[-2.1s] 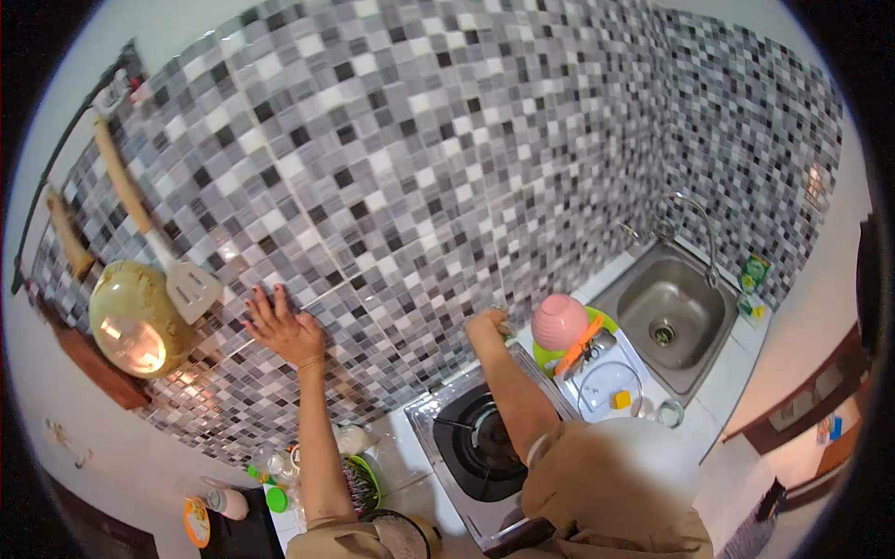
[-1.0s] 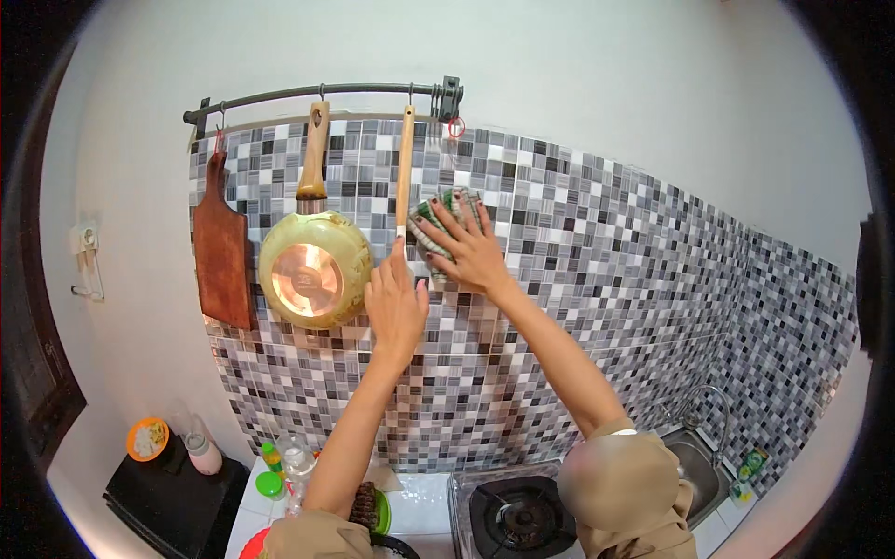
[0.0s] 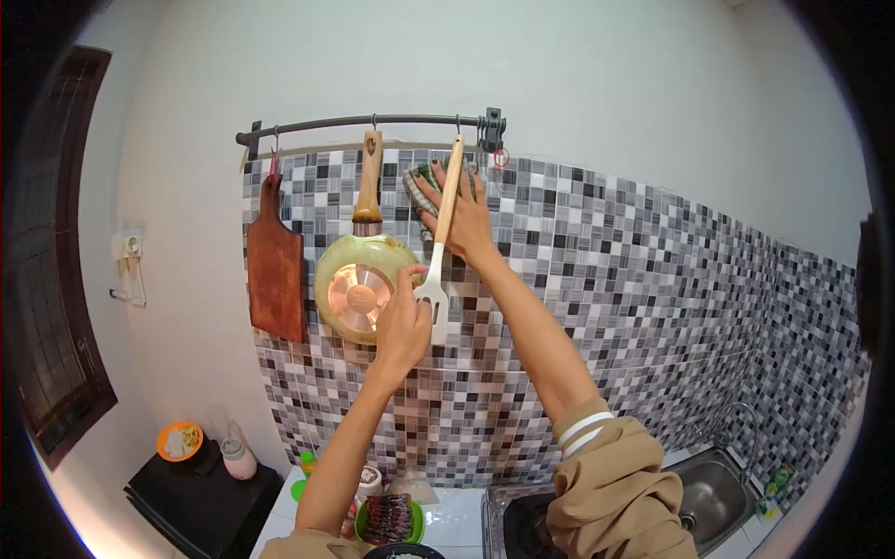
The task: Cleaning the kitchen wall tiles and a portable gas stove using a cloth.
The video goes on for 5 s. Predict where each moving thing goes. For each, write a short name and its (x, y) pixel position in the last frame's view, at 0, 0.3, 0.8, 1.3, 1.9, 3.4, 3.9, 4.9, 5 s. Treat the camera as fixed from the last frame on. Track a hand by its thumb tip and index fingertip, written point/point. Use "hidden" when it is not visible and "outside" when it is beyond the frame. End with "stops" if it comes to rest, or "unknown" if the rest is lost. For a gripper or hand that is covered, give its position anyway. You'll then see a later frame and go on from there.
green and white striped cloth: (436, 193) (429, 204) (490, 202) (489, 238) (538, 270) (422, 447) (453, 419) (465, 475) (477, 459)
left hand: (420, 301)/(418, 268) (427, 303)/(428, 282) (432, 309)/(437, 289) (427, 315)/(434, 291) (423, 334)/(427, 308) (392, 405)/(350, 346) stops
right hand: (423, 212)/(419, 175) (426, 236)/(413, 202) (457, 221)/(464, 186) (463, 268)/(462, 235) (512, 297)/(512, 265) (429, 461)/(402, 450) (430, 427)/(442, 406) (475, 468)/(480, 476) (491, 451)/(499, 463)

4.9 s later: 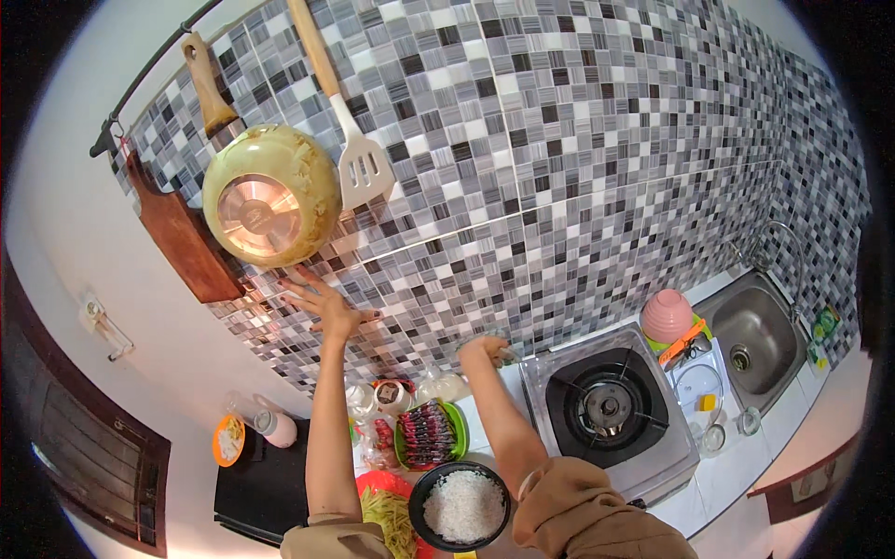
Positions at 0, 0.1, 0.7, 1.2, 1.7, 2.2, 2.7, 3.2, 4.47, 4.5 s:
green and white striped cloth: (495, 349) (500, 329) (460, 248) (391, 264) (415, 273) (494, 347) (497, 254) (486, 264) (409, 246) (410, 245)
left hand: (375, 309)/(297, 271) (377, 309)/(298, 268) (385, 310)/(311, 264) (383, 307)/(318, 263) (383, 310)/(317, 265) (383, 314)/(312, 268) (382, 314)/(309, 267) (383, 313)/(315, 273) (249, 187)/(210, 172) (245, 174)/(211, 161)
right hand: (502, 339)/(512, 345) (512, 316)/(526, 326) (435, 264)/(438, 233) (386, 289)/(371, 259) (393, 287)/(403, 254) (499, 333)/(515, 345) (475, 254)/(509, 237) (445, 261)/(482, 245) (384, 279)/(386, 242) (385, 279)/(386, 243)

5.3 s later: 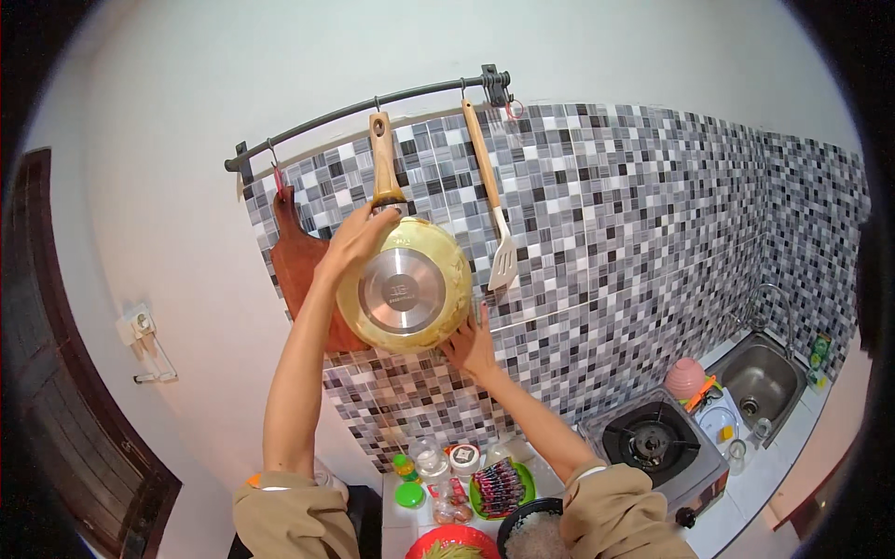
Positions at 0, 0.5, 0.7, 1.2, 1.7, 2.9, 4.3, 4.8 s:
green and white striped cloth: (463, 330) (422, 296) (413, 245) (429, 162) (422, 152) (466, 365) (490, 365) (436, 358)
yellow-green frying pan: (404, 285) (333, 286) (328, 285) (315, 280) (319, 283) (387, 283) (422, 271) (422, 271)
left hand: (393, 213)/(385, 217) (354, 216)/(337, 210) (351, 216)/(336, 206) (344, 215)/(325, 205) (346, 215)/(328, 203) (391, 219)/(374, 207) (348, 279)/(331, 258) (359, 312)/(281, 286)
right hand: (440, 346)/(436, 326) (414, 322)/(402, 294) (406, 268)/(398, 238) (405, 193)/(406, 157) (393, 179)/(394, 145) (463, 383)/(453, 361) (487, 385)/(472, 368) (430, 380)/(418, 357)

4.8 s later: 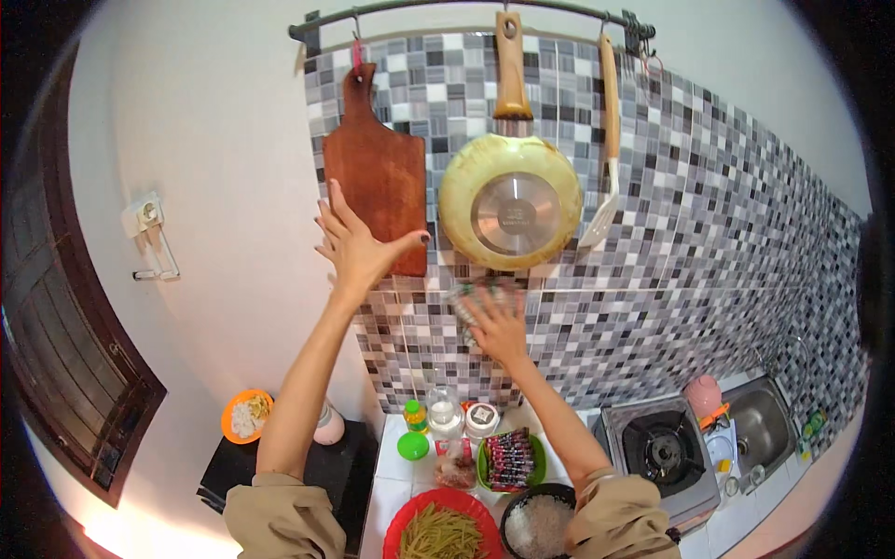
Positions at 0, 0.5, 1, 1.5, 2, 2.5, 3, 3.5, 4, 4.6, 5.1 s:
green and white striped cloth: (485, 303) (452, 318) (463, 293) (367, 264) (353, 173) (389, 74) (419, 69) (374, 241) (410, 318) (396, 335) (488, 312)
brown wooden cutting board: (378, 196) (373, 196) (294, 200) (275, 180) (258, 164) (248, 163) (250, 166) (277, 180) (310, 195) (336, 197) (313, 196)
left hand: (419, 233)/(328, 184) (382, 244)/(313, 217) (251, 238)/(248, 237) (223, 216)/(215, 207) (205, 193)/(197, 184) (191, 188)/(185, 175) (192, 190)/(186, 176) (222, 211)/(217, 198) (256, 226)/(254, 221) (290, 234)/(285, 231) (265, 228)/(264, 221)
right hand: (471, 327)/(466, 298) (454, 346)/(430, 321) (433, 317)/(434, 286) (370, 288)/(347, 261) (351, 202)/(336, 164) (369, 97)/(373, 62) (382, 81)/(398, 45) (371, 274)/(355, 242) (412, 345)/(388, 320) (401, 358)/(374, 341) (469, 314)/(490, 296)

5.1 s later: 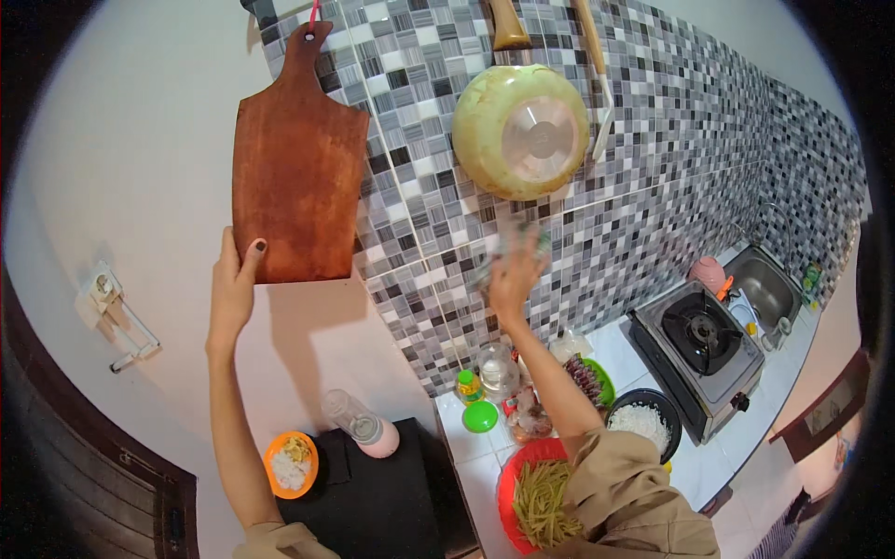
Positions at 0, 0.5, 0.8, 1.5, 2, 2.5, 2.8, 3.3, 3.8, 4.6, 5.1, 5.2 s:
green and white striped cloth: (513, 252) (372, 147) (347, 51) (382, 17) (379, 246) (445, 329) (434, 314) (539, 255) (531, 251) (599, 269) (546, 278) (586, 277)
brown wooden cutting board: (299, 184) (237, 176) (215, 182) (234, 184) (284, 187) (357, 173) (364, 169) (384, 160) stops
left hand: (258, 236)/(249, 232) (187, 231)/(170, 222) (166, 228)/(150, 230) (188, 232)/(172, 236) (242, 237)/(235, 241) (336, 228)/(321, 228) (350, 229)/(324, 221) (373, 263)/(349, 236) (361, 310)/(338, 282) (440, 313)/(364, 276) (429, 314)/(354, 280) (427, 315)/(352, 280)
right hand: (494, 261)/(510, 235) (359, 180)/(351, 135) (321, 80)/(327, 42) (354, 44)/(358, 2) (386, 291)/(355, 267) (455, 342)/(422, 340) (438, 340)/(412, 323) (515, 255)/(536, 231) (513, 269)/(519, 242) (596, 256)/(616, 256) (523, 295)/(534, 265) (563, 274)/(586, 259)

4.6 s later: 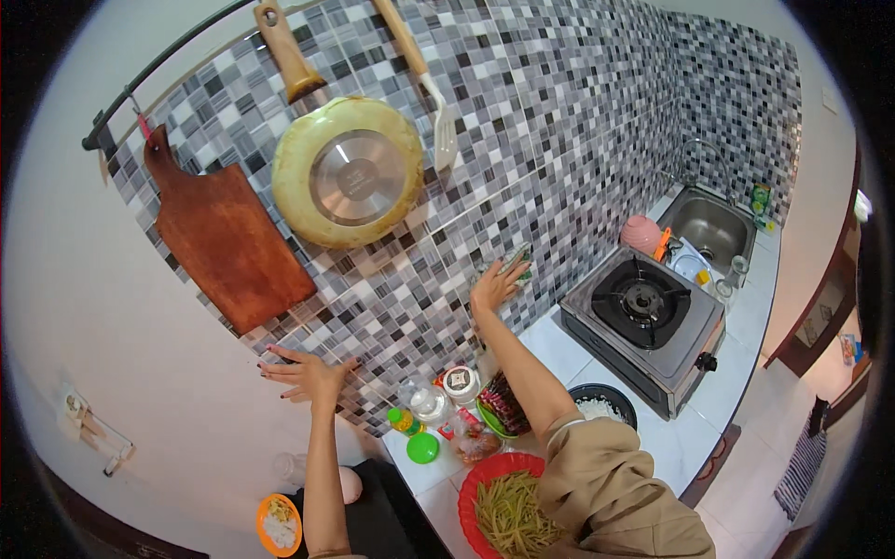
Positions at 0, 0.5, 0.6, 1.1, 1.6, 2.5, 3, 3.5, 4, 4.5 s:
green and white striped cloth: (506, 271) (449, 297) (493, 284) (469, 196) (483, 185) (531, 169) (519, 206) (461, 229) (387, 291) (378, 322)
right hand: (497, 259)/(522, 252) (431, 320)/(433, 288) (467, 288)/(487, 265) (460, 229)/(454, 194) (467, 213)/(471, 178) (506, 181)/(531, 158) (484, 215)/(507, 187) (444, 260)/(436, 231) (386, 320)/(367, 296) (380, 351)/(359, 331)

